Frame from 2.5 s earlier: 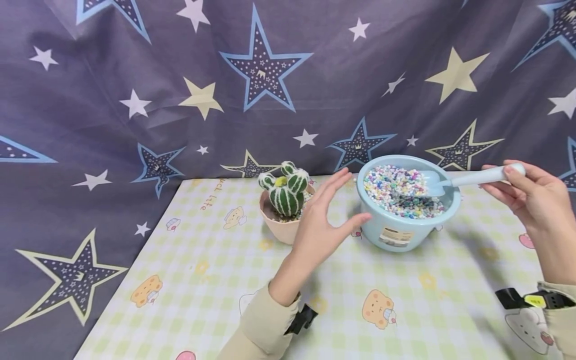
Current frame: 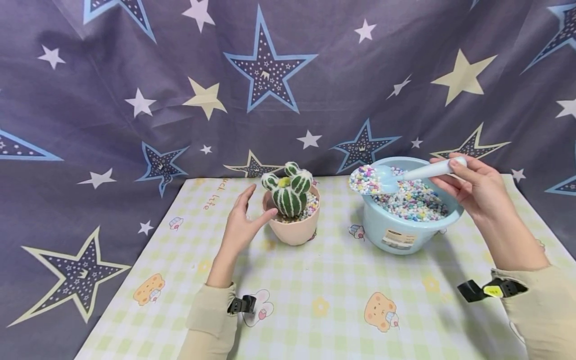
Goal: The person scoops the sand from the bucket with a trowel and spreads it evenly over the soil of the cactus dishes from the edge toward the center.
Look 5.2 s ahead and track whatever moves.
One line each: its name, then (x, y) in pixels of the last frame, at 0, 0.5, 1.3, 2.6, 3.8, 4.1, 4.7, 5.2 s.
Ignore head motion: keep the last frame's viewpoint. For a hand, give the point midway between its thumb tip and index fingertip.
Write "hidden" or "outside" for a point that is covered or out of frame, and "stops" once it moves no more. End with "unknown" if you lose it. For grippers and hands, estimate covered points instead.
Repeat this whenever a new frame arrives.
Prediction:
light blue plastic trowel: (408, 175) (393, 176) (369, 181) (354, 189) (343, 186) (342, 185) (338, 185) (335, 185)
left hand: (257, 195) (264, 200) (271, 206) stops
right hand: (439, 161) (423, 159) (397, 163) (377, 167) (362, 161) (360, 160) (353, 158) (346, 158)

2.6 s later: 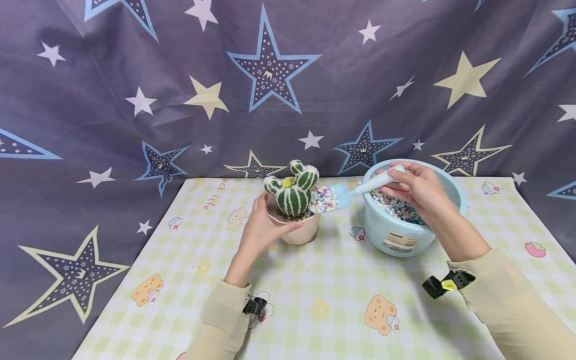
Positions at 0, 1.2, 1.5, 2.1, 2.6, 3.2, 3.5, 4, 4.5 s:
light blue plastic trowel: (356, 190) (345, 186) (345, 186) (340, 186) (337, 185) (335, 185) (332, 185) (327, 184) (323, 184)
right hand: (379, 168) (364, 161) (362, 160) (356, 159) (349, 158) (343, 159) (338, 159) (330, 159) (321, 161)

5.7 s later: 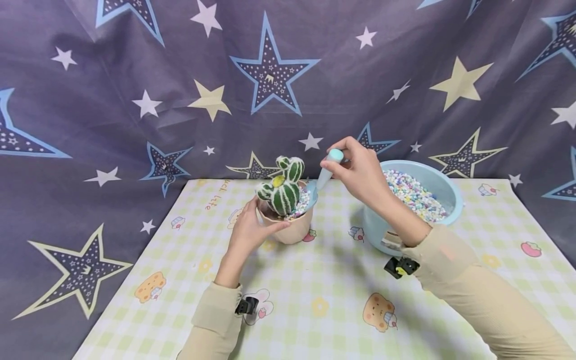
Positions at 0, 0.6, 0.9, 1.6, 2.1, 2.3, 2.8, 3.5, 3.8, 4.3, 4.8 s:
light blue plastic trowel: (320, 182) (323, 182) (325, 180) (327, 180) (330, 179) (332, 179) (342, 176) (357, 172) (370, 166) (396, 161) (413, 164)
right hand: (318, 158) (321, 158) (323, 156) (327, 155) (331, 155) (334, 155) (344, 152) (367, 146) (384, 140) (416, 135) (438, 138)

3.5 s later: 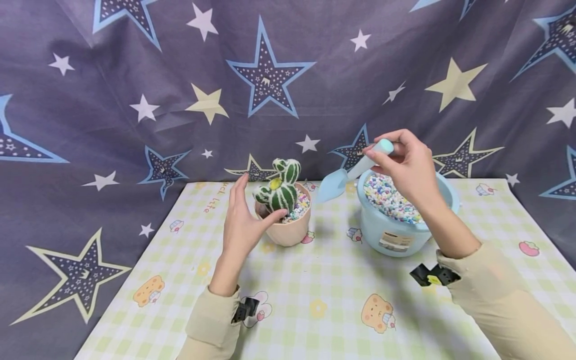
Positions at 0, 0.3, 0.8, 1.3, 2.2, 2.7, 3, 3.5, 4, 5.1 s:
light blue plastic trowel: (353, 173) (365, 167) (391, 162) (408, 164) (445, 177) (456, 194) (457, 199) (454, 201) (443, 193) (447, 196)
left hand: (260, 190) (263, 188) (286, 188) (331, 194) (367, 199) stops
right hand: (362, 147) (379, 141) (410, 136) (432, 139) (459, 133) (468, 153) (479, 164) (477, 174) (461, 168) (472, 173)

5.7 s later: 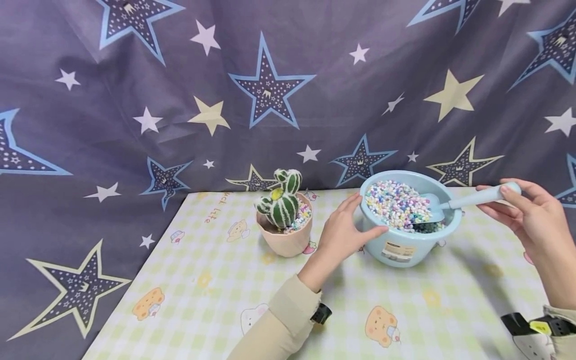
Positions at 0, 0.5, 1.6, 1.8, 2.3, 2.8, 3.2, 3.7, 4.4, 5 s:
light blue plastic trowel: (454, 204) (460, 202) (454, 204) (451, 203) (444, 197) (431, 192) (418, 189) (392, 190) (362, 196) (348, 202)
left hand: (365, 209) (360, 203) (319, 187) (305, 180) (266, 174) (239, 179) (243, 193) (254, 206) (262, 215) (265, 216)
right hand: (489, 188) (500, 188) (494, 193) (491, 192) (483, 190) (468, 183) (454, 180) (427, 177) (392, 179) (373, 182)

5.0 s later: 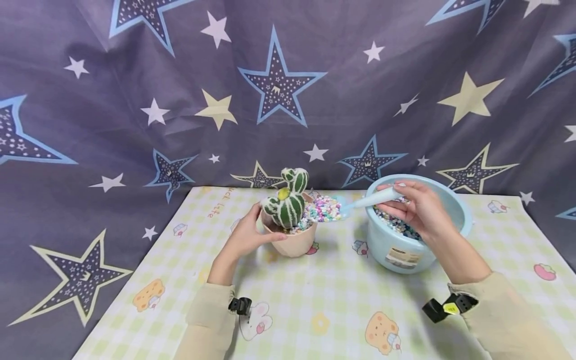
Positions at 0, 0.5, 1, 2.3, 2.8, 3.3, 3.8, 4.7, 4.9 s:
light blue plastic trowel: (355, 204) (350, 208) (349, 208) (341, 207) (338, 207) (334, 208) (328, 203) (320, 202) (317, 203)
right hand: (382, 185) (376, 186) (372, 186) (360, 182) (356, 182) (348, 182) (337, 179) (322, 178) (319, 178)

